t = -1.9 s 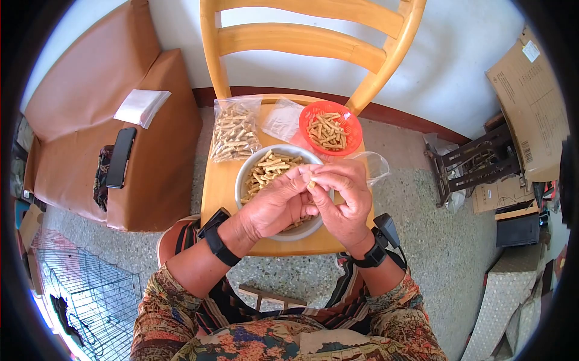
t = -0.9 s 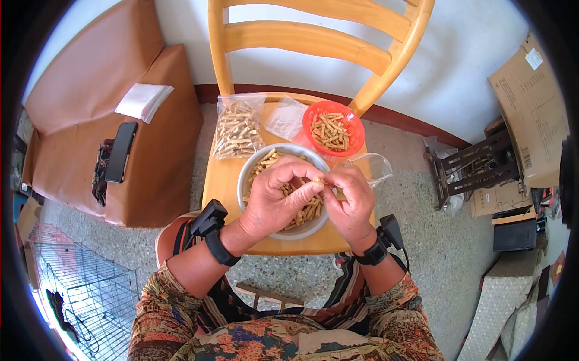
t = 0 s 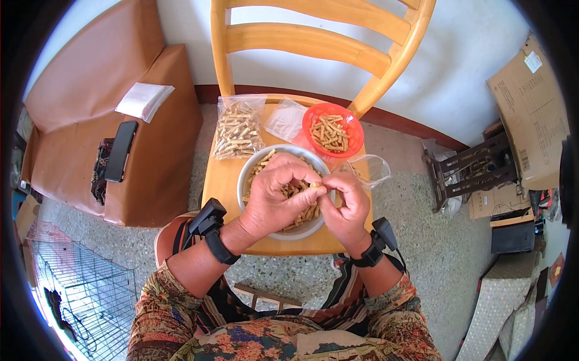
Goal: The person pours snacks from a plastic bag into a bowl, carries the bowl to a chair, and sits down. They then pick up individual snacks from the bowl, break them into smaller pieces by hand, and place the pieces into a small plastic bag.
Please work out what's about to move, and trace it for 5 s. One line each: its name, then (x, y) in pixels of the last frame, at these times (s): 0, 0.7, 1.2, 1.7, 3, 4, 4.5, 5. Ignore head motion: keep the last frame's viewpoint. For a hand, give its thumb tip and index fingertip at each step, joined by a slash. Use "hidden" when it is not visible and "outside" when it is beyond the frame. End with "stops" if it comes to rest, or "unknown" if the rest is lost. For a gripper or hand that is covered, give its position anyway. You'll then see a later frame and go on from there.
tan snack stick: (316, 185) (379, 168) hidden hidden hidden hidden hidden hidden
tan snack stick: hidden hidden hidden hidden hidden (306, 177) (317, 172) (309, 171)
left hand: (319, 192)/(314, 181) (311, 178)/(319, 173) (300, 163)/(310, 168) (279, 147)/(292, 152) (297, 163)/(304, 158) (275, 146)/(289, 149) (310, 179)/(318, 167) (309, 180)/(313, 172)
right hand: (317, 190)/(326, 183) (388, 178)/(393, 169) (383, 183)/(387, 175) (313, 211)/(311, 202) (364, 145)/(370, 129) (315, 179)/(318, 174) (327, 184)/(331, 174) (316, 186)/(313, 177)

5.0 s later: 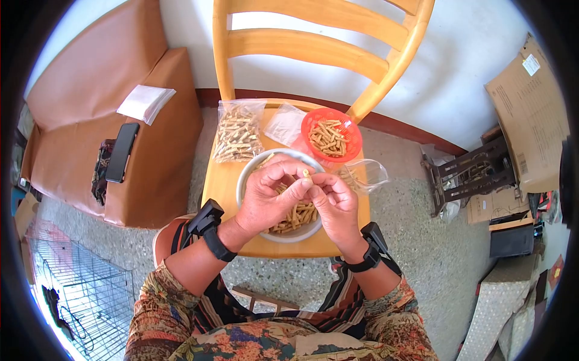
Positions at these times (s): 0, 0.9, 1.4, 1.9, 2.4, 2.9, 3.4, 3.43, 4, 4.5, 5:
tan snack stick: (307, 174) (310, 175) (316, 184) (311, 188) (320, 182) hidden hidden hidden hidden hidden hidden
left hand: (307, 183)/(310, 175) (298, 172)/(303, 166) (309, 182)/(315, 173) (308, 182)/(315, 177) (306, 181)/(310, 170) (295, 167)/(299, 160) (281, 154)/(285, 146) (280, 154)/(284, 146) (277, 153)/(283, 145) (309, 183)/(312, 171) (310, 187)/(310, 178)
right hand: (313, 189)/(310, 180) (319, 189)/(323, 173) (317, 189)/(321, 178) (312, 192)/(316, 182) (316, 193)/(327, 184) (381, 178)/(388, 168) (314, 199)/(315, 190) (313, 197)/(314, 187) (308, 182)/(312, 177) (323, 177)/(313, 173) (318, 180)/(307, 179)

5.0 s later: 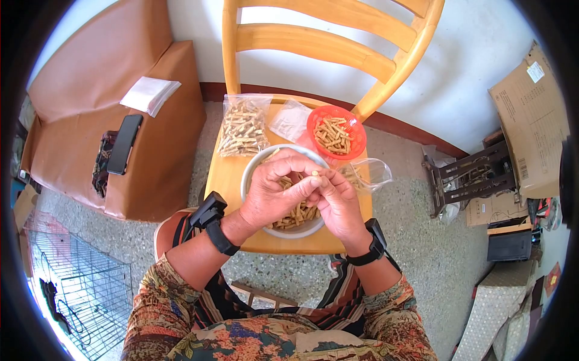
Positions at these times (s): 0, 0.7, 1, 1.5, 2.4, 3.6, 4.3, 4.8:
tan snack stick: (316, 173) (310, 184) (310, 188) hidden hidden hidden hidden hidden
tan snack stick: hidden hidden hidden hidden hidden (317, 178) (320, 177) (386, 170)
left hand: (317, 183)/(317, 174) (307, 166)/(321, 175) (306, 168)/(321, 178) (287, 144)/(306, 161) (267, 136)/(284, 146) (318, 188)/(317, 178) (307, 166)/(314, 173) (292, 151)/(306, 166)
right hand: (324, 177)/(313, 175) (314, 192)/(321, 179) (315, 192)/(319, 177) (380, 177)/(381, 168) (307, 192)/(308, 187) (321, 187)/(323, 176) (319, 193)/(326, 176) (387, 175)/(391, 163)

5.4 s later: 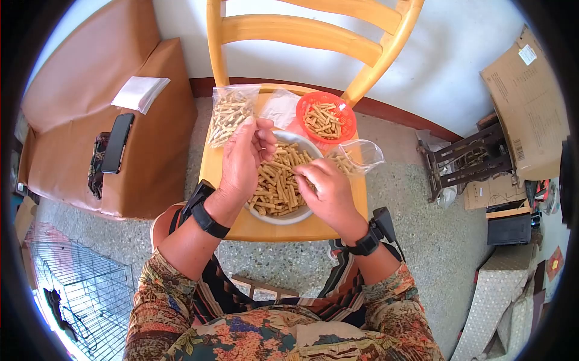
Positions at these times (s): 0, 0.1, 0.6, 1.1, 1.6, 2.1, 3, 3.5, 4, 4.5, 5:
tan snack stick: hidden hidden hidden (313, 155) (308, 157) (308, 165) (311, 162) (309, 162) (354, 150) hidden hidden
left hand: (249, 121)/(268, 126) (246, 121)/(265, 125) (249, 121)/(268, 128) (295, 146)/(307, 149) (303, 164)/(305, 151) (307, 173)/(306, 165) (303, 161)/(314, 158) (310, 171)/(310, 155) (297, 153)/(299, 148) (283, 138)/(289, 141) (269, 127)/(277, 130)
right hand: (302, 179)/(299, 170) (294, 176)/(292, 167) (289, 173)/(290, 165) (316, 163)/(315, 153) (317, 167)/(314, 157) (309, 170)/(306, 159) (310, 169)/(316, 157) (311, 168)/(318, 157) (359, 158)/(364, 150) (372, 167)/(372, 160) (291, 178)/(290, 171)

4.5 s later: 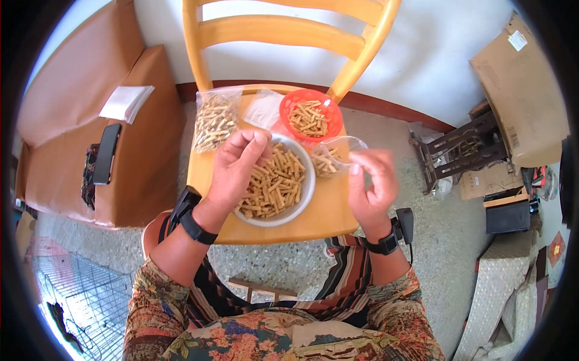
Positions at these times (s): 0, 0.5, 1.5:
left hand: (261, 140)/(269, 142) (246, 129)/(255, 132) (284, 162)/(282, 151)
right hand: (355, 163)/(354, 156) (275, 179)/(273, 173) (282, 162)/(286, 156)

